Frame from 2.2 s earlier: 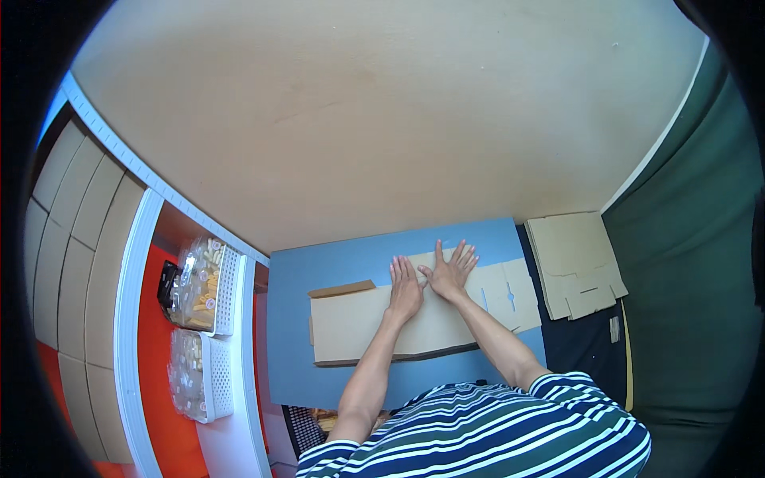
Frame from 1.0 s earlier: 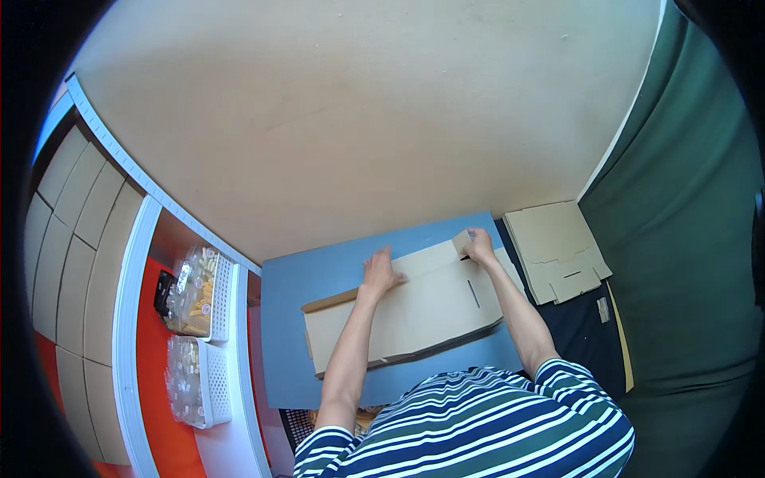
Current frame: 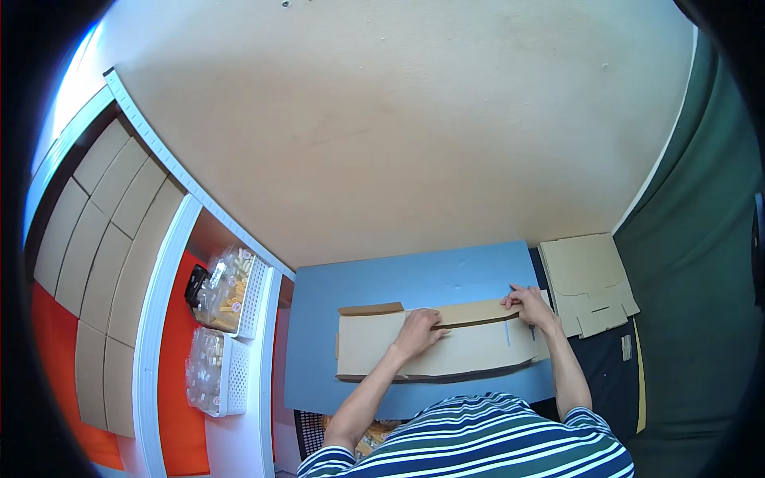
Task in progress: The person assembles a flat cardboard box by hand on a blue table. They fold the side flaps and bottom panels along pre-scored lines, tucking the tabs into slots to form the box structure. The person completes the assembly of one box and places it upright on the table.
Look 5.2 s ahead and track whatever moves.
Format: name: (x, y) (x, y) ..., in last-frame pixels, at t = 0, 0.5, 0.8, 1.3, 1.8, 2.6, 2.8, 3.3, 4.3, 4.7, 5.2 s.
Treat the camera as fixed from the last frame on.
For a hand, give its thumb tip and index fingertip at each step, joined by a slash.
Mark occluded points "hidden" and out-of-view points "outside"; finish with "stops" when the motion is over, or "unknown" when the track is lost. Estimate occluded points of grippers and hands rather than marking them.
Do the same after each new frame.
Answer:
left hand: (441, 328)/(437, 325) (460, 329)/(449, 309) (458, 330)/(450, 307) (465, 329)/(444, 310) (461, 320)/(460, 299) (438, 317)/(408, 305) (439, 316)/(410, 303) (438, 315)/(408, 303) (438, 310)/(430, 299) (437, 313)/(431, 309) (445, 311)/(453, 306)
right hand: (521, 308)/(510, 306) (473, 325)/(473, 307) (463, 330)/(459, 305) (493, 319)/(496, 299) (469, 319)/(468, 298) (490, 310)/(517, 295) (470, 316)/(483, 297) (501, 316)/(510, 296) (497, 306)/(494, 289) (494, 308)/(494, 298) (502, 299)/(507, 287)

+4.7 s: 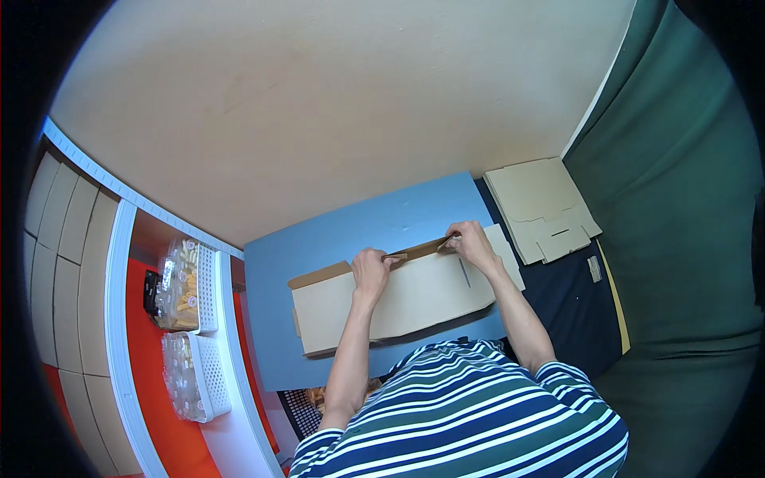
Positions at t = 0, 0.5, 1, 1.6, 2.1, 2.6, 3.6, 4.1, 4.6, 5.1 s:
left hand: (391, 259)/(385, 255) (399, 254)/(407, 248) (399, 247)/(404, 242) (400, 245)/(406, 243) (405, 249)/(411, 245) (402, 250)/(410, 244) (401, 261)/(410, 253) (419, 280)/(417, 255) (434, 330)/(425, 262) (443, 327)/(429, 254)
right hand: (449, 243)/(448, 234) (456, 233)/(458, 221) (486, 296)/(501, 279) (437, 318)/(396, 331) (431, 325)/(395, 334) (427, 335)/(409, 329) (427, 315)/(452, 269) (429, 317)/(433, 263) (443, 318)/(442, 280) (451, 325)/(416, 262)

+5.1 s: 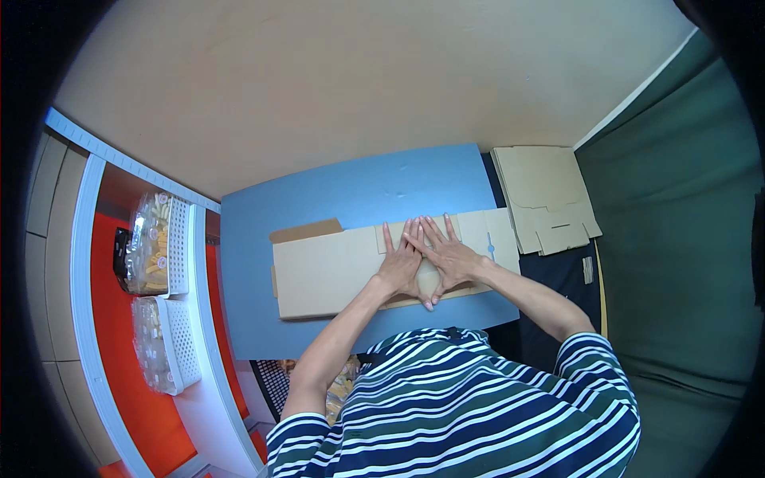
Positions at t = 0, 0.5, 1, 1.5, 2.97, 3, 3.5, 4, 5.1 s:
left hand: (427, 308)/(422, 227) (434, 308)/(425, 224) (432, 305)/(422, 222) (422, 303)/(417, 226) (408, 280)/(385, 229) (410, 279)/(385, 229) (428, 269)/(415, 223) (428, 261)/(419, 231) (408, 244)/(404, 233)
right hand: (436, 306)/(407, 235) (433, 310)/(404, 237) (438, 303)/(407, 233) (445, 301)/(421, 228) (459, 268)/(440, 221) (457, 266)/(440, 220) (427, 264)/(432, 222) (436, 250)/(442, 226) (437, 291)/(415, 221)

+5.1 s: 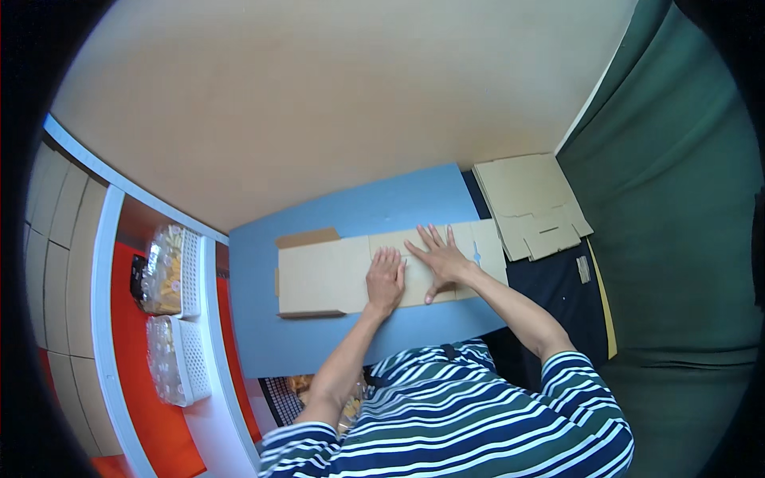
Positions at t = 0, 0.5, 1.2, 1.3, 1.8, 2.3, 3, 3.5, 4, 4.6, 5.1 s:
brown cardboard box: (390, 271) (392, 271) (389, 280) (387, 279) (349, 186) (405, 228) (401, 225) (407, 224) (405, 223) (397, 210) (401, 217)
left hand: (401, 262)/(398, 252) (404, 301)/(404, 302) (407, 295)/(403, 316) (400, 292)/(397, 314) (350, 230)/(356, 232) (345, 270)/(353, 277) (371, 285)/(367, 273) (319, 384)/(318, 386) (407, 309)/(383, 309) (385, 283)/(367, 269) (405, 281)/(404, 270)
right hand: (433, 305)/(408, 241) (429, 300)/(411, 244) (414, 267)/(411, 240) (408, 267)/(402, 240) (427, 192)/(434, 184) (472, 253)/(475, 251) (450, 263)/(453, 239) (472, 307)/(480, 290) (455, 289)/(472, 272) (453, 240)/(453, 238) (429, 281)/(415, 265)

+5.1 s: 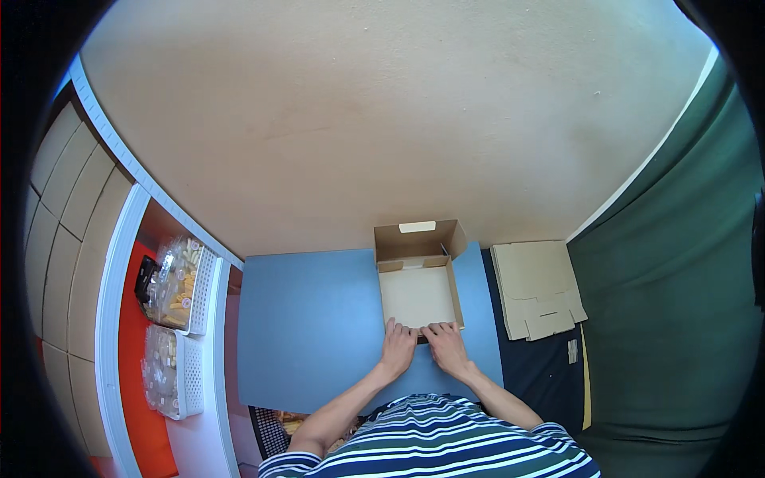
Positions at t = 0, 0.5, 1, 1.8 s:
brown cardboard box: (418, 284) (415, 281) (419, 277) (397, 308)
left hand: (410, 342)/(410, 332) (408, 334)/(413, 315) (430, 325)/(426, 294) (370, 473)/(363, 471)
right hand: (432, 347)/(423, 331) (427, 333)/(421, 321) (440, 348)/(433, 319) (388, 414)/(383, 410)

